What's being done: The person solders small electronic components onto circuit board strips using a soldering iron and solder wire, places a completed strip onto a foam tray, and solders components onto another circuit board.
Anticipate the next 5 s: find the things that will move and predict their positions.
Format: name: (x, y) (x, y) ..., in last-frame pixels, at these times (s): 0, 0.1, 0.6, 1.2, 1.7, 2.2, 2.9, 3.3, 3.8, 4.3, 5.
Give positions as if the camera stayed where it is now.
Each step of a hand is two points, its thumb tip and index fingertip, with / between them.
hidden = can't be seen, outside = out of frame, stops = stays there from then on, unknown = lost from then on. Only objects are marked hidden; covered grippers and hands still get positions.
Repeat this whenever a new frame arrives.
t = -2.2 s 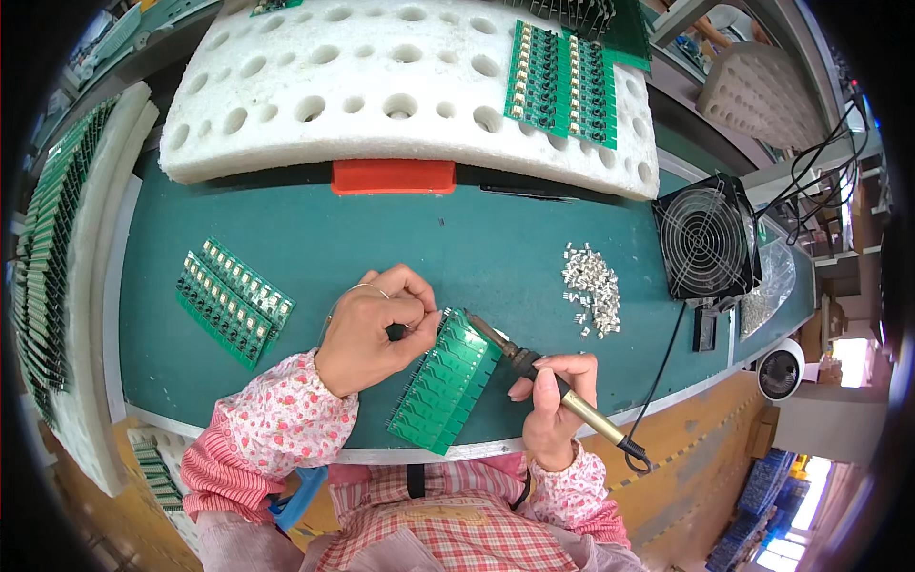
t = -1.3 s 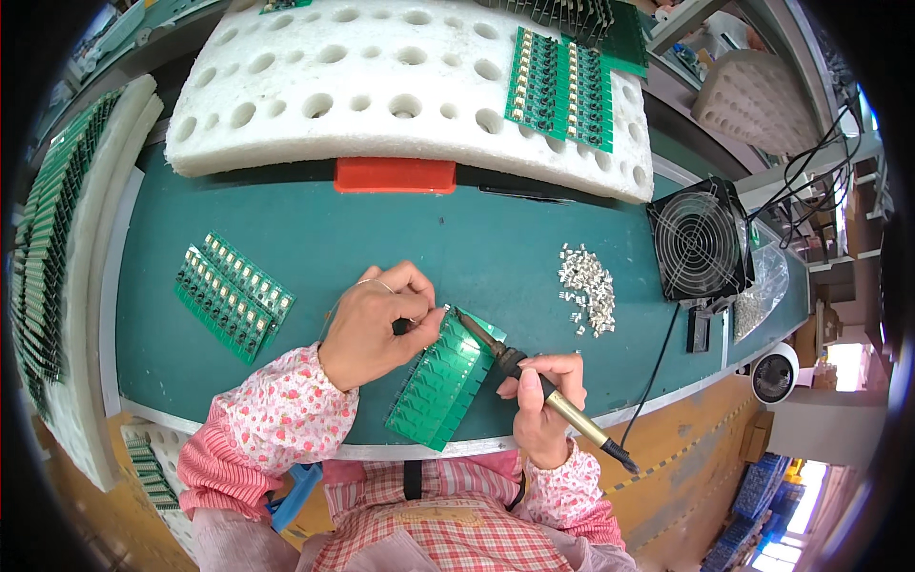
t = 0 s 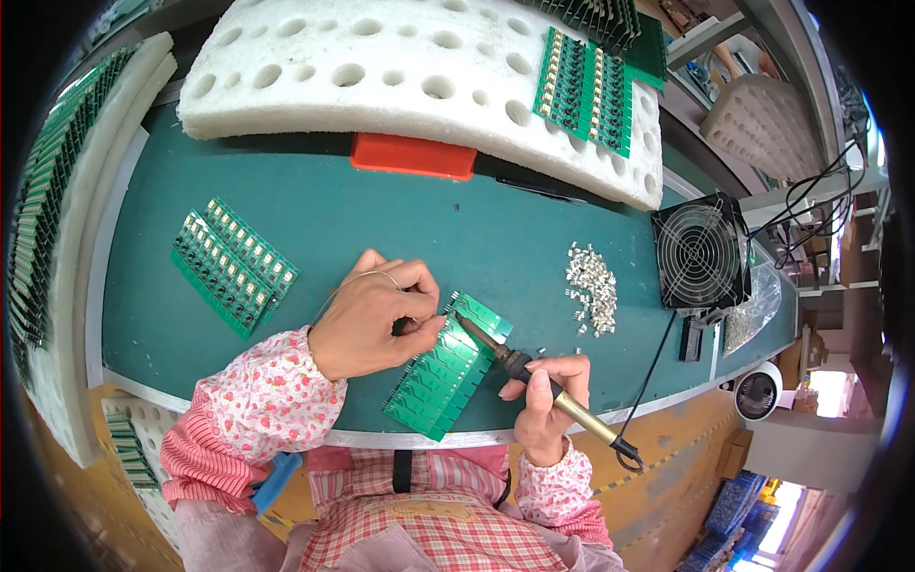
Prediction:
soldering iron: (540, 383) (541, 383) (540, 386) (540, 386) (539, 386) (540, 384) (555, 385) (505, 392) (542, 390) (537, 385) (535, 400)
solder wire: (383, 275) (384, 274) (386, 272) (386, 270) (388, 269) (391, 270) (382, 264) (362, 383) (364, 271) (371, 269) (374, 266)
left hand: (434, 326)/(402, 336) (434, 327)/(403, 336) (436, 326)/(402, 334) (435, 327)/(403, 333) (437, 325)/(405, 334) (442, 324)/(411, 331) (437, 320)/(413, 322) (417, 401)/(396, 397) (404, 312)/(374, 318) (410, 319)/(377, 326) (414, 320)/(380, 325)
right hand: (533, 371)/(538, 365) (531, 372)/(537, 367) (526, 376)/(536, 370) (528, 375)/(539, 369) (527, 377)/(536, 370) (528, 376)/(540, 367) (540, 378)/(553, 372) (474, 398)/(483, 390) (537, 376)/(534, 372) (533, 373)/(533, 370) (524, 391)/(528, 384)

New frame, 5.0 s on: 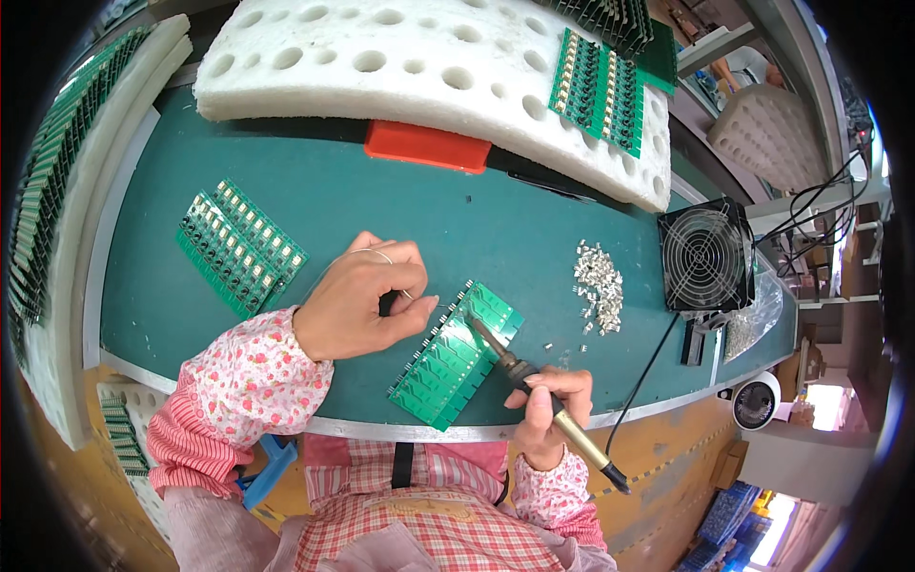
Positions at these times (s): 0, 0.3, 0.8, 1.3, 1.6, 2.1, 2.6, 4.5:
solder wire: (383, 255) (386, 255) (381, 253) (373, 287) stops
left hand: (422, 310)/(387, 313) (425, 309)/(389, 313) (423, 308)/(390, 313) (413, 336)/(383, 342) (415, 330)/(389, 336) (416, 330)/(390, 336) (421, 330)/(395, 335) (423, 338)/(395, 342)
right hand: (530, 385)/(534, 379) (528, 375)/(533, 369) (523, 380)/(528, 373) (526, 390)/(529, 382) (525, 384)/(531, 379) (517, 389)/(522, 384) (527, 388)/(527, 380) (521, 398)/(524, 394)

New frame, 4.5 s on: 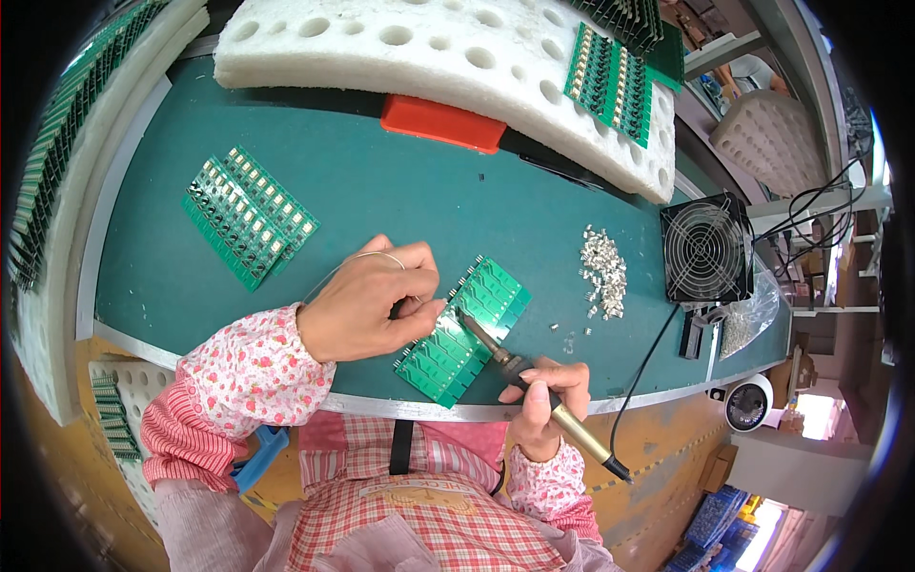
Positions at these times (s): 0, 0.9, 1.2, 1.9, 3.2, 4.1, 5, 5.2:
soldering iron: (536, 388) (543, 392) (529, 396) (524, 393) (517, 396) (497, 361) (535, 365) (522, 361)
solder wire: (389, 256) (373, 260) (371, 277) (375, 277) (375, 272) (363, 352) (378, 372) (377, 385)
left hand: (430, 314)/(403, 317) (418, 312)/(394, 313) (413, 330)/(392, 334) (416, 330)/(395, 330) (418, 323)/(399, 325) (428, 376)/(407, 368) (459, 406)/(429, 367) (444, 402)/(420, 392)
right hand: (528, 377)/(530, 374) (536, 381)/(536, 378) (523, 385)/(527, 381) (513, 381)/(517, 378) (506, 386)/(512, 383) (460, 369)/(472, 361) (499, 364)/(517, 348) (480, 368)/(490, 352)

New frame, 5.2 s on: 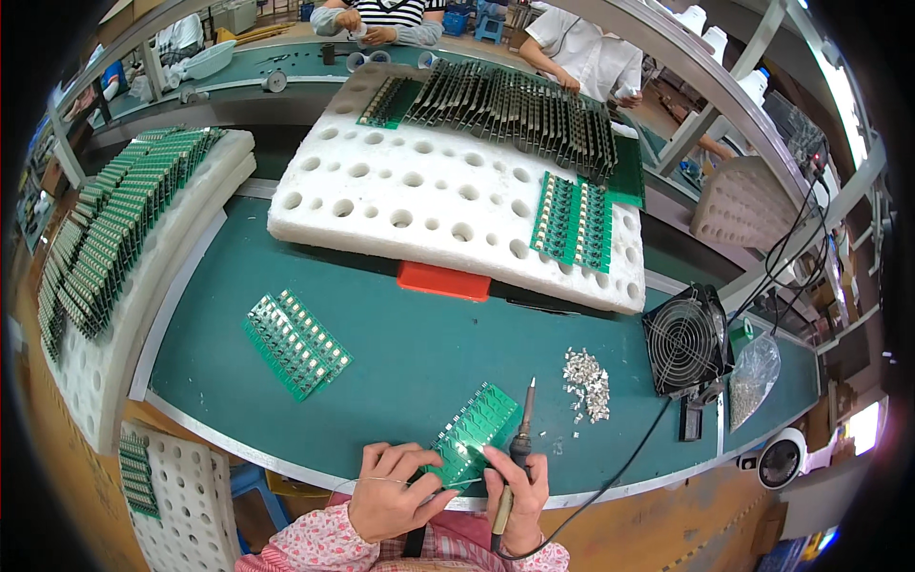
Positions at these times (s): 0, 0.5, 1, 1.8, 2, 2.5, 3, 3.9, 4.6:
soldering iron: (516, 462) (520, 470) (512, 491) (521, 494) (520, 495) (516, 495) (515, 498) stops
solder wire: (395, 480) (379, 477) (372, 474) (364, 430) (369, 429) (377, 432) (380, 432) (383, 428) (372, 430)
left hand: (451, 496)/(430, 487) (435, 484)/(420, 479) (426, 474)/(417, 479) (420, 443)/(413, 449) (420, 445)/(416, 445) (426, 449)/(415, 453) (428, 450)/(422, 451) (433, 447)/(425, 449) (421, 454)/(410, 458)
right hand: (482, 469)/(487, 455) (492, 482)/(503, 464) (491, 491)/(498, 482) (515, 487)/(523, 481) (512, 487)/(521, 481) (507, 489)/(515, 484) (505, 492)/(514, 487) (499, 495)/(507, 489) (507, 496)/(511, 492)

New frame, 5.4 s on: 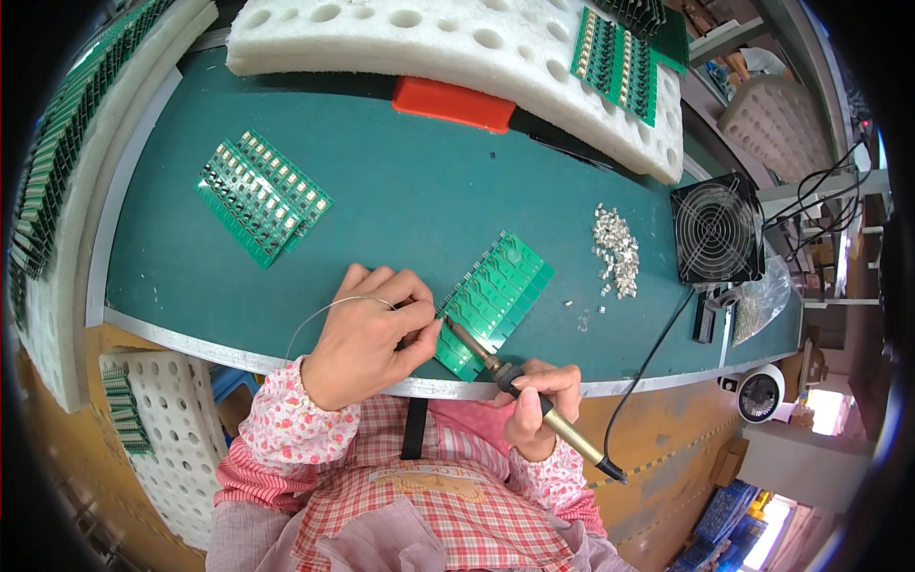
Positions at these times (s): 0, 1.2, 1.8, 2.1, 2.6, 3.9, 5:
soldering iron: (526, 392) (534, 399) (522, 400) (520, 400) (522, 399) (537, 388) (511, 405)
solder wire: (369, 297) (353, 308) (363, 307) (364, 308) (368, 309) (326, 328) (343, 337)
left hand: (429, 328)/(420, 328) (411, 337)/(401, 337) (417, 340)/(403, 342) (417, 342)/(404, 342) (423, 339)/(414, 339) (393, 347)/(379, 351) (405, 354)/(390, 364)
right hand: (517, 384)/(524, 379) (534, 394)/(535, 383) (511, 393)/(518, 386) (511, 393)/(518, 387) (509, 393)/(519, 385) (523, 384)/(537, 376) (507, 397)/(511, 390)

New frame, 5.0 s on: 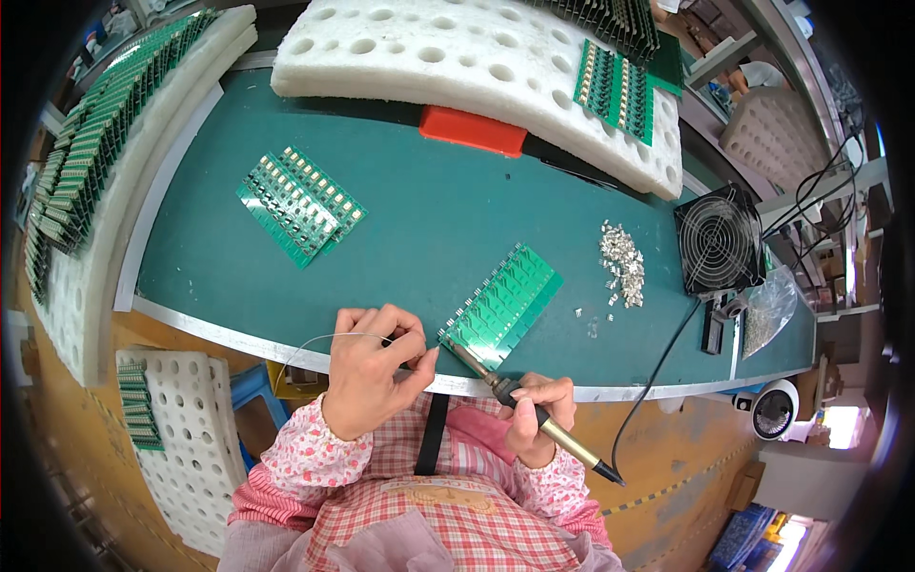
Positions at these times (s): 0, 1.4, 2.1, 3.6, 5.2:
soldering iron: (525, 405) (532, 408) (598, 352) (580, 329) (578, 343)
solder wire: (369, 336) (369, 334) (395, 357) (384, 196) (476, 216)
green circuit board panel: (499, 309) (499, 309) (509, 311) (433, 251) (503, 286)
left hand: (426, 355)/(412, 362) (425, 349)/(412, 353) (459, 356)/(445, 374) (390, 247)/(390, 228) (490, 276)/(478, 249)
right hand: (521, 397)/(525, 392) (509, 405)/(522, 400) (564, 348)/(577, 338) (558, 332)/(579, 315) (555, 338)/(573, 322)

